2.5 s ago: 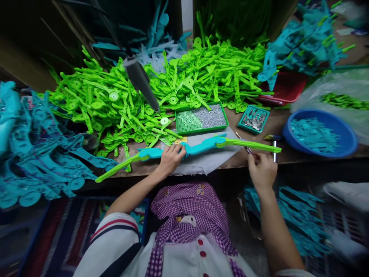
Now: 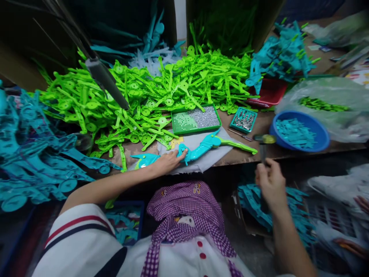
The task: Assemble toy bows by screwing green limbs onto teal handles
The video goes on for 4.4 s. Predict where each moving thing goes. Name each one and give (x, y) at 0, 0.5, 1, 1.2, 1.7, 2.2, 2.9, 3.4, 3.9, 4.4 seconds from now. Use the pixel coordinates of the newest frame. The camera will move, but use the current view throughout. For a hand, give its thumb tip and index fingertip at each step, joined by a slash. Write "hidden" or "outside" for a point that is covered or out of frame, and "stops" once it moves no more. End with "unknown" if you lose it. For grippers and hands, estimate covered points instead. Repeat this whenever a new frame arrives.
teal and green toy bow: (184, 152) (184, 155) (184, 156) (184, 155) (184, 156) (184, 156) (184, 155) (181, 153) (183, 155) (202, 148)
small hammer with yellow tip: hidden (231, 152) (254, 148) (225, 152) (249, 150) (251, 145) (253, 152) (258, 160) (259, 166) (248, 165)
left hand: (180, 162)/(187, 151) (176, 163)/(187, 155) (176, 164)/(187, 157) (176, 167)/(187, 157) (176, 167)/(187, 157) (176, 168)/(187, 157) (175, 168)/(186, 155) (173, 163)/(183, 147) (176, 165)/(187, 150) (196, 156)/(206, 145)

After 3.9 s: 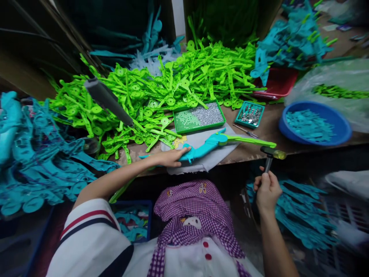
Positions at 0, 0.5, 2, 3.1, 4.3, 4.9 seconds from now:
teal and green toy bow: (187, 154) (206, 146) (203, 149) (201, 150) (206, 144) (208, 141)
small hammer with yellow tip: (268, 164) (257, 163) (180, 163) (165, 173) (290, 161) (283, 158)
left hand: (180, 164)/(191, 149) (200, 155)/(210, 143) (150, 176)/(150, 182) (149, 176)/(151, 181) (206, 156)/(208, 143) (202, 150)/(207, 139)
right hand: (265, 172)/(259, 167) (254, 172)/(248, 167) (184, 170)/(185, 165) (170, 178)/(173, 176) (285, 172)/(291, 170) (283, 169)/(286, 166)

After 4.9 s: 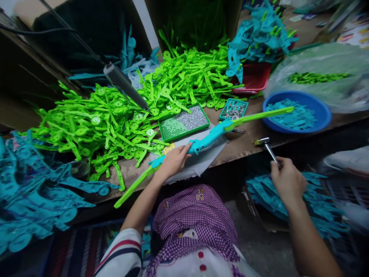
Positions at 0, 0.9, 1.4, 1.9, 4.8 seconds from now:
teal and green toy bow: (194, 146) (197, 160) (182, 156) (186, 154) (172, 162)
small hammer with yellow tip: (271, 152) (251, 136) stops
left hand: (189, 156)/(192, 144) (185, 167)/(194, 157) (175, 161)/(182, 149) (176, 160)/(175, 153) (119, 186)/(123, 174)
right hand: (272, 163)/(276, 159) (272, 138)/(273, 129) unknown

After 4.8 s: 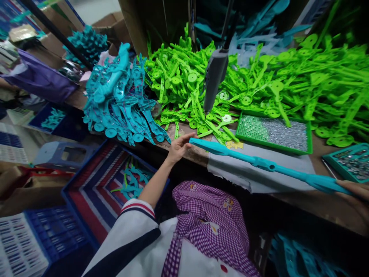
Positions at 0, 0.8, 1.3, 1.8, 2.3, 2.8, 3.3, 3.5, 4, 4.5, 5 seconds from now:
teal and green toy bow: (265, 164) (267, 168) (267, 166) (268, 172) (281, 182) (325, 155) (318, 126) (311, 125) (309, 125) (310, 124) (323, 128)
small hammer with yellow tip: outside outside outside outside outside outside outside outside (290, 214) (329, 249) outside
left hand: (193, 145)/(196, 137) (190, 146)/(192, 140) (191, 145)/(189, 140) (192, 165)/(194, 160) (227, 176)/(232, 168) (274, 185)/(270, 174) (301, 175)/(285, 158) (299, 171)/(282, 157) (298, 171)/(282, 157) (298, 171)/(282, 157) (306, 172)/(291, 162)

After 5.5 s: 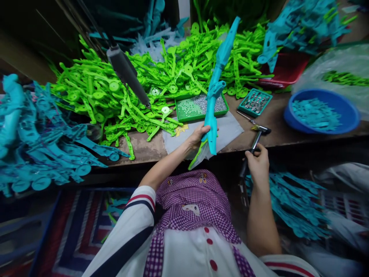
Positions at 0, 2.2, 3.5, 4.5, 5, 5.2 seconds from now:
teal and green toy bow: (214, 89) (221, 82) (201, 92) (188, 82) (194, 78) (196, 77)
small hammer with yellow tip: (256, 141) (243, 140) stops
thin metal pick tool: (247, 119) (247, 119) hidden hidden hidden (234, 143)
left hand: (214, 123)/(217, 125) (244, 125)/(222, 118) (203, 137)/(196, 130) (217, 100)/(199, 107) unknown
right hand: (246, 152)/(255, 144) (234, 148)/(235, 151) (245, 115)/(243, 117) (232, 101)/(234, 99) (251, 118)/(249, 120) (236, 146)/(233, 144)

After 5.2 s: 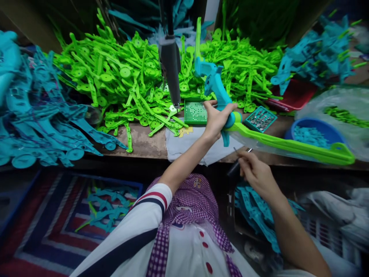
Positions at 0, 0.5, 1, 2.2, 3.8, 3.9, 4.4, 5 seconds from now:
teal and green toy bow: (216, 82) (217, 88) (218, 87) (212, 85) (208, 82) (208, 82) (204, 80) (200, 88)
thin metal pick tool: (238, 155) (232, 154) (233, 153) (232, 156) hidden hidden hidden (277, 154)
left hand: (238, 99)/(217, 101) (240, 108)/(220, 108) (236, 109)/(220, 109) (231, 97)/(215, 100) (226, 95)/(211, 102) (225, 95)/(210, 102) (215, 91)/(206, 100) (216, 114)/(202, 112)
right hand: (240, 158)/(236, 155) (237, 160)/(234, 155) (235, 157)/(232, 154) (238, 167)/(235, 159) (215, 146)/(224, 152) (214, 146)/(222, 152) (208, 146)/(216, 152) (272, 160)/(272, 157)

